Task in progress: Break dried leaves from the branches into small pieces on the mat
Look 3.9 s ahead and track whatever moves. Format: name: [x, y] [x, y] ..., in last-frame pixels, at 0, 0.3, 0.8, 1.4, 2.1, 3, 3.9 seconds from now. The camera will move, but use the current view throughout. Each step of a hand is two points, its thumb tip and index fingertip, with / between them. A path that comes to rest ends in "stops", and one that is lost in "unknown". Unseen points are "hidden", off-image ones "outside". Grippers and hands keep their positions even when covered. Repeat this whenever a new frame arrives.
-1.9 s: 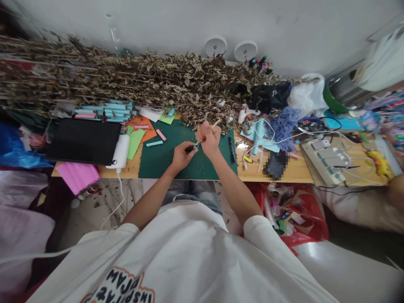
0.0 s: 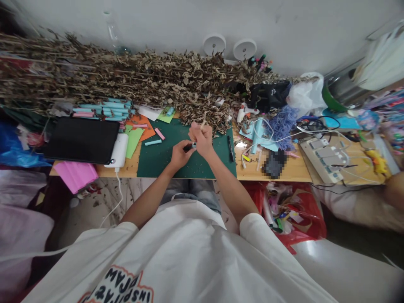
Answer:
thin wooden stick: [201, 129] [205, 129] [202, 130] [204, 129] [202, 129] [206, 128] [228, 145]
right hand: [194, 123]/[200, 138] [201, 122]/[205, 138] [193, 125]/[199, 139] [196, 125]/[201, 140] [195, 124]/[201, 139] [200, 122]/[205, 138] [228, 134]/[222, 139]

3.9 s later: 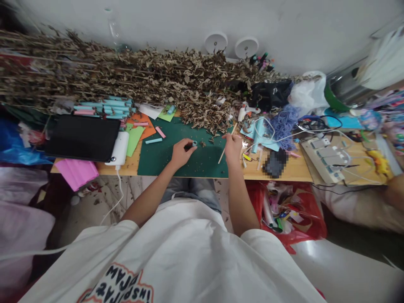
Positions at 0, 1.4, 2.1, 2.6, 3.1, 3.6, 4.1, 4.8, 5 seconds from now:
right hand: [228, 132]/[222, 138] [200, 141]/[197, 140] [196, 145]/[196, 140] [197, 145]/[196, 141] [195, 147]/[197, 136] [195, 145]/[194, 143] [194, 144]/[192, 144] [196, 146]/[193, 146] [195, 146]/[194, 142]

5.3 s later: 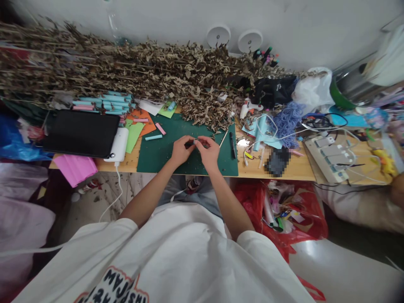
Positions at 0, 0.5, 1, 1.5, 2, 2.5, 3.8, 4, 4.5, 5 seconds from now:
thin wooden stick: [222, 141] [222, 141] [222, 141] [222, 141] [222, 141] [220, 146] [213, 128] [207, 129] [212, 129] [209, 131]
right hand: [196, 140]/[197, 138] [196, 143]/[194, 142] [196, 143]/[195, 145] [196, 142]/[194, 143] [196, 143]/[194, 143] [218, 146]/[221, 149] [204, 133]/[200, 133] [201, 136]/[197, 135] stops

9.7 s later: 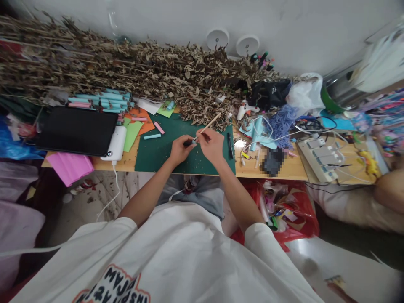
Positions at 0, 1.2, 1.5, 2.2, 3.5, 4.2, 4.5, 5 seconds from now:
light blue paper tube: [194, 141] [196, 141] [195, 141] [183, 129] hidden [173, 132] stops
thin wooden stick: [208, 126] [211, 130] [214, 129] [216, 128] [225, 140] stops
small sprig of dried leaves: hidden hidden hidden hidden hidden [197, 107] [205, 132] [204, 134]
left hand: [197, 144]/[196, 143] [197, 144]/[196, 143] [197, 144]/[196, 143] [183, 127]/[187, 129] [187, 128]/[185, 122] [201, 105]/[202, 104] [207, 131]/[208, 129] [201, 135]/[205, 132]
right hand: [199, 133]/[197, 135] [199, 135]/[197, 136] [201, 134]/[199, 136] [213, 141]/[212, 140] [216, 149]/[217, 145] [216, 148]/[216, 146] [217, 148]/[217, 143] [205, 138]/[205, 132]

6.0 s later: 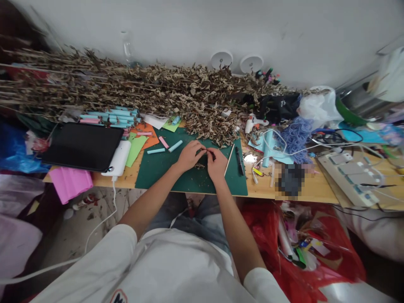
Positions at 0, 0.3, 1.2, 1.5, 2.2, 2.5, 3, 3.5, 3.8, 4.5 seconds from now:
small sprig of dried leaves: [206, 151] [206, 152] [201, 149] [205, 149] [204, 149] [205, 149] [199, 165] [198, 165] [200, 160] [204, 151]
left hand: [206, 150]/[207, 151] [206, 151]/[205, 153] [204, 148]/[205, 150] [205, 149]/[205, 152] [205, 151]/[206, 150] [205, 151]/[206, 151] [202, 147]/[203, 148] [202, 170]/[203, 161] [198, 162]/[202, 159] [204, 153]/[205, 149]

